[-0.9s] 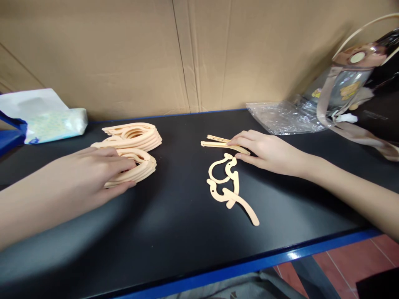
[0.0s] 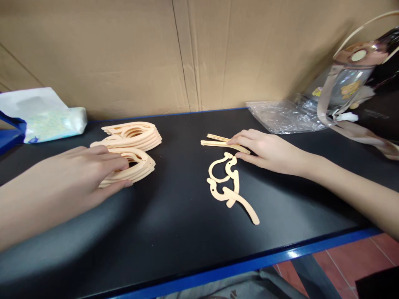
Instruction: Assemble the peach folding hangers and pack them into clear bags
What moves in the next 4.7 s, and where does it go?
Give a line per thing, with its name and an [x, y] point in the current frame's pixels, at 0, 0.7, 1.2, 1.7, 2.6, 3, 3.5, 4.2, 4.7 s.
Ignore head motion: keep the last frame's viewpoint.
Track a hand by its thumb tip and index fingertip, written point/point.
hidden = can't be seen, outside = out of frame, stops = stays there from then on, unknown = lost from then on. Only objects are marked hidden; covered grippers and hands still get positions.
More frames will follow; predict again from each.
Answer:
peach hanger hook: [211, 167] [211, 167] [211, 167] [211, 167] [211, 167] [210, 167] [203, 179] [203, 179] [206, 173]
peach grooved hanger arm: [224, 145] [224, 145] [224, 144] [224, 144] [224, 143] [221, 145] [215, 147] stops
left hand: [129, 175]/[116, 181] [132, 174]/[128, 169] [133, 173]/[133, 168] [137, 179]/[128, 172] unknown
right hand: [237, 155]/[226, 147] [237, 155]/[226, 147] [237, 156]/[227, 147] [237, 156]/[227, 147] [237, 151]/[227, 146] [237, 144]/[232, 141] [239, 140]/[233, 137] [234, 157]/[225, 154] [221, 170]/[215, 167]

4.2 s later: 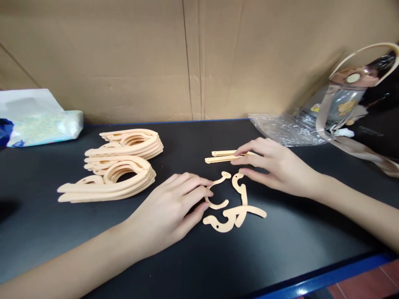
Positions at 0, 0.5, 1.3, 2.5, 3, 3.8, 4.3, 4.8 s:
peach hanger hook: [208, 192] [210, 185] [233, 146] [234, 148] [226, 157] [217, 169] [216, 167] [220, 169]
peach grooved hanger arm: [226, 159] [226, 159] [222, 178] [216, 232] [213, 204] [212, 205] [208, 201] [207, 206]
left hand: [206, 202]/[214, 200] [210, 200]/[212, 196] [200, 183]/[203, 184] [223, 228]/[213, 230] [203, 210]/[213, 215] [212, 206]/[221, 200] [214, 200]/[220, 196] [215, 204]/[220, 205]
right hand: [243, 170]/[232, 165] [228, 183]/[221, 179] [250, 148]/[252, 151] [231, 188]/[231, 181] [230, 194]/[220, 182] [230, 196]/[227, 193] [231, 191]/[225, 188] [228, 200]/[224, 197]

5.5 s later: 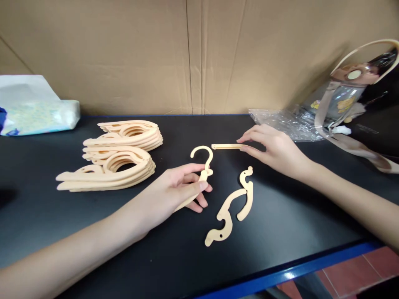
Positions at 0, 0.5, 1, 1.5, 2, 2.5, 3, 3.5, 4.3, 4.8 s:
peach hanger hook: [209, 152] [199, 144] [200, 144] [210, 148] [211, 149] [213, 152] [222, 157] [231, 165] [213, 157] [236, 127]
peach grooved hanger arm: [186, 200] [172, 208] [173, 209] [178, 212] [180, 217] [179, 217] [180, 223] [183, 234] [181, 228] [215, 162]
peach grooved hanger arm: [233, 146] [235, 141] [226, 165] [251, 140] [270, 191] [240, 177] [233, 195] [237, 203] [230, 190] [246, 148]
left hand: [211, 181]/[210, 170] [206, 173]/[206, 170] [207, 172]/[209, 173] [214, 177]/[217, 177] [214, 177]/[220, 180] [214, 174]/[222, 176] [220, 184]/[230, 180] [223, 200]/[237, 198] [223, 192]/[221, 194] [201, 179]/[208, 164]
right hand: [241, 149]/[238, 146] [243, 144]/[240, 144] [239, 160]/[230, 158] [256, 124]/[251, 134] [245, 158]/[218, 158] [237, 184]/[242, 192] [235, 204]/[246, 207] [237, 214]/[242, 212] [229, 194]/[244, 202] [242, 149]/[251, 153]

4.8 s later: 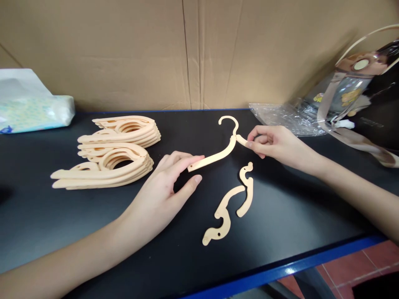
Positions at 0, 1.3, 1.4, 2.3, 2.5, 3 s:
peach hanger hook: [235, 121] [233, 134] [233, 134] [238, 131] [239, 128] [241, 128]
peach grooved hanger arm: [214, 158] [224, 171] [224, 171] [222, 165] [221, 167] [218, 176]
peach grooved hanger arm: [246, 143] [253, 149] [254, 149] [280, 146] [280, 146] [275, 149]
peach notched hanger end piece: [222, 210] [214, 221] [215, 221] [191, 184] [185, 185] [187, 188]
left hand: [200, 175]/[207, 160] [203, 234]/[233, 246] [205, 232]/[233, 246] [190, 174]/[198, 178] [202, 183]/[180, 193] [210, 186]/[183, 194]
right hand: [242, 144]/[251, 148] [242, 157]/[233, 150] [240, 161]/[229, 154] [234, 165]/[231, 166] [235, 167]/[231, 167] [234, 175]/[229, 175]

